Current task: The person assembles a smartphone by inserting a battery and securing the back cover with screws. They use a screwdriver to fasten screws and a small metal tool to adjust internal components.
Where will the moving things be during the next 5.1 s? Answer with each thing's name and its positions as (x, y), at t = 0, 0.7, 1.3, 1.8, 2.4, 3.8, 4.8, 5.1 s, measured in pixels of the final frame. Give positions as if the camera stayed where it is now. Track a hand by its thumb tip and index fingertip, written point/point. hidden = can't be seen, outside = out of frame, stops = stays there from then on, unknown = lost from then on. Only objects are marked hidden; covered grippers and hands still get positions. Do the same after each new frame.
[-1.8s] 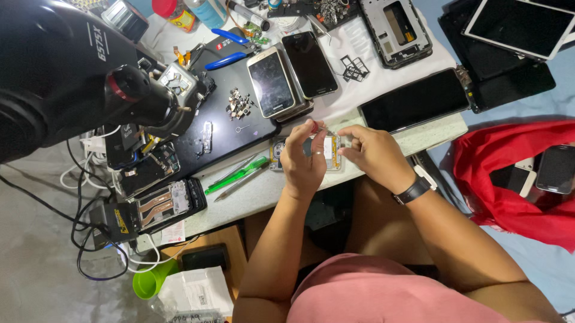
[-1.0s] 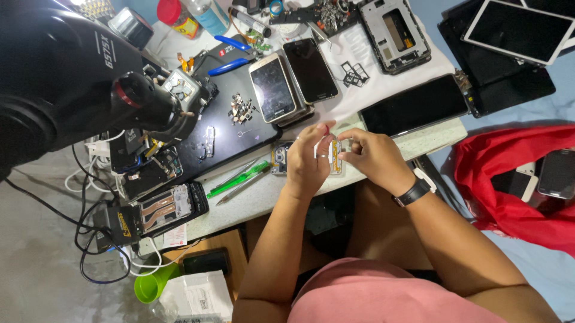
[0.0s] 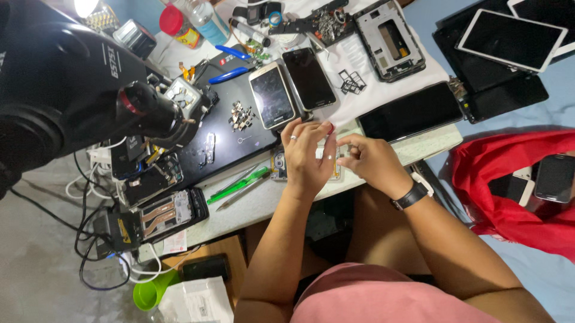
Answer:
red-capped precision screwdriver: (337, 138) (331, 139) (336, 140) (336, 144) (335, 141) (322, 142) (310, 143) (313, 138)
left hand: (333, 135)/(329, 125) (331, 135)/(320, 125) (332, 140)/(325, 130) (338, 140)/(327, 134) (331, 141)/(325, 131) (319, 139)/(305, 132) (306, 142)/(296, 135) (308, 142)/(302, 132)
right hand: (339, 162)/(339, 146) (340, 162)/(339, 146) (340, 161)/(339, 145) (340, 162)/(339, 148) (340, 161)/(339, 146) (336, 152)/(337, 144) stops

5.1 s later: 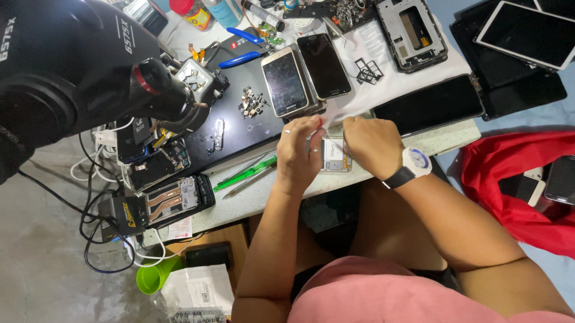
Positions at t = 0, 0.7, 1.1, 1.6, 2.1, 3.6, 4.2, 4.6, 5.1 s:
left hand: (321, 131)/(316, 120) (319, 123)/(308, 112) (318, 123)/(310, 110) (320, 126)/(313, 113) (325, 126)/(313, 115) (316, 125)/(311, 113) (317, 125)/(309, 115) (318, 128)/(309, 118) (324, 126)/(313, 122)
right hand: (346, 140)/(355, 133) (338, 139)/(339, 134) (331, 131)/(333, 128) (330, 140)/(328, 125) (328, 142)/(331, 133) stops

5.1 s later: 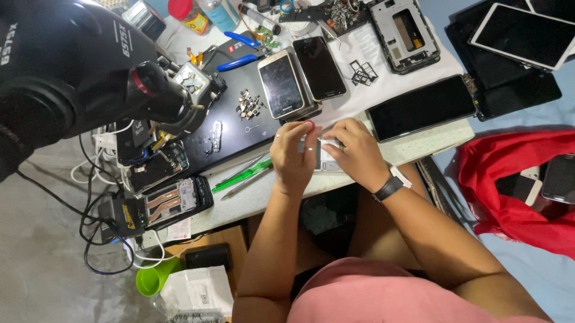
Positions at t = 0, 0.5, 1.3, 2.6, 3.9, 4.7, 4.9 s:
opened silver smartphone: (317, 155) (315, 160) (315, 161) (317, 156) (318, 154) (323, 145) (325, 141)
red-capped precision screwdriver: (320, 135) (326, 138) (305, 139) (278, 147) (260, 169) (267, 167) (264, 164)
left hand: (319, 128)/(308, 124) (322, 136)/(315, 122) (302, 134)/(279, 129) (281, 147)/(266, 146) (262, 173)/(245, 172) (270, 170)/(254, 169) (267, 168)/(252, 169)
right hand: (326, 147)/(327, 137) (329, 151)/(329, 140) (324, 149)/(327, 140) (318, 178)/(318, 128) (340, 171)/(329, 134) (346, 163)/(344, 133) (348, 159)/(348, 128)

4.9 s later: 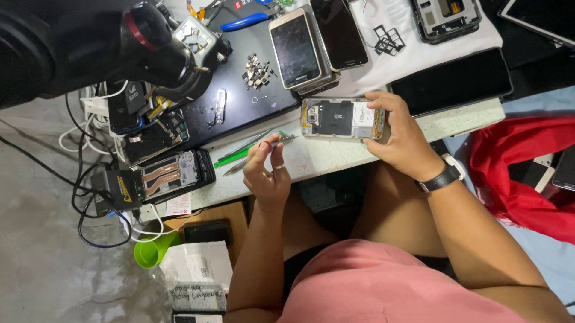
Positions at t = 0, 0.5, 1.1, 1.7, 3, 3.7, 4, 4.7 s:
red-capped precision screwdriver: (278, 141) (287, 139) (330, 134) (346, 125) (281, 156) (286, 158) (281, 159) (281, 159)
left hand: (280, 146)/(264, 146) (289, 143)/(275, 143) (335, 138)/(322, 136) (345, 129)/(332, 127) (270, 156)/(254, 145) (276, 165)/(277, 158) (302, 154)/(302, 148) (357, 127)/(347, 117)
right hand: (366, 140)/(372, 104) (367, 141)/(372, 104) (374, 144)/(387, 83) (372, 144)/(402, 74) (376, 140)/(374, 88) (372, 135)/(366, 97) (366, 123)/(365, 97) (365, 132)/(361, 104)

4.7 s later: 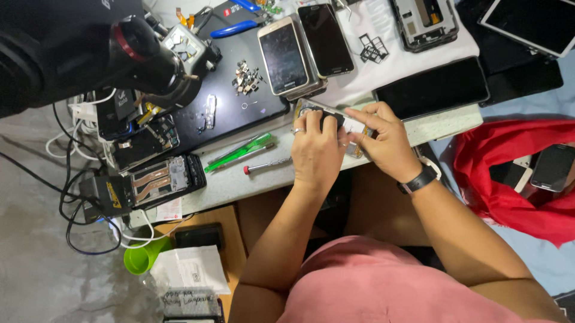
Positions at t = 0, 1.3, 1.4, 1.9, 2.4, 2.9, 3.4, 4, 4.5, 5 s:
left hand: (342, 134)/(333, 124) (333, 127)/(327, 124) (333, 130)/(327, 125) (323, 129)/(319, 130) (285, 120)/(284, 125) (286, 116)/(283, 123) (301, 125)/(294, 123) (292, 120)/(287, 127) (315, 148)/(316, 136) (322, 148)/(320, 137)
right hand: (350, 138)/(346, 111) (354, 136)/(345, 124) (361, 137)/(341, 126) (354, 134)/(342, 120) stops

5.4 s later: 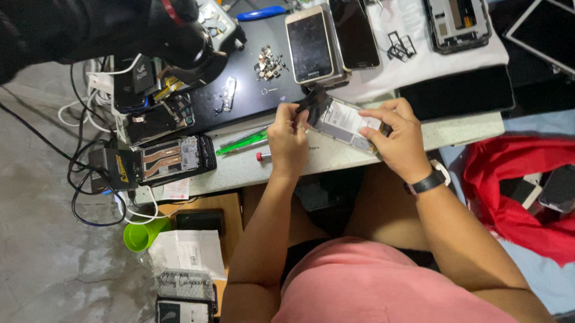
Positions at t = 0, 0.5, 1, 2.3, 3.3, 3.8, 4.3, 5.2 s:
opened silver smartphone: (344, 122) (344, 120) (347, 121) (352, 130) (350, 126) (368, 130) (353, 137) (350, 139)
left hand: (305, 110)/(301, 113) (319, 114)/(321, 112) (356, 147)/(352, 145) (345, 137)/(333, 124) (342, 139)/(333, 122) (338, 135)/(333, 128) (323, 130)/(318, 128) (321, 132)/(317, 130)
right hand: (361, 131)/(362, 112) (361, 133)/(362, 112) (363, 131)/(365, 110) (365, 141)/(371, 138) (364, 139)/(369, 131) (358, 140)/(367, 123) (355, 135)/(354, 126) (350, 137)/(349, 130)

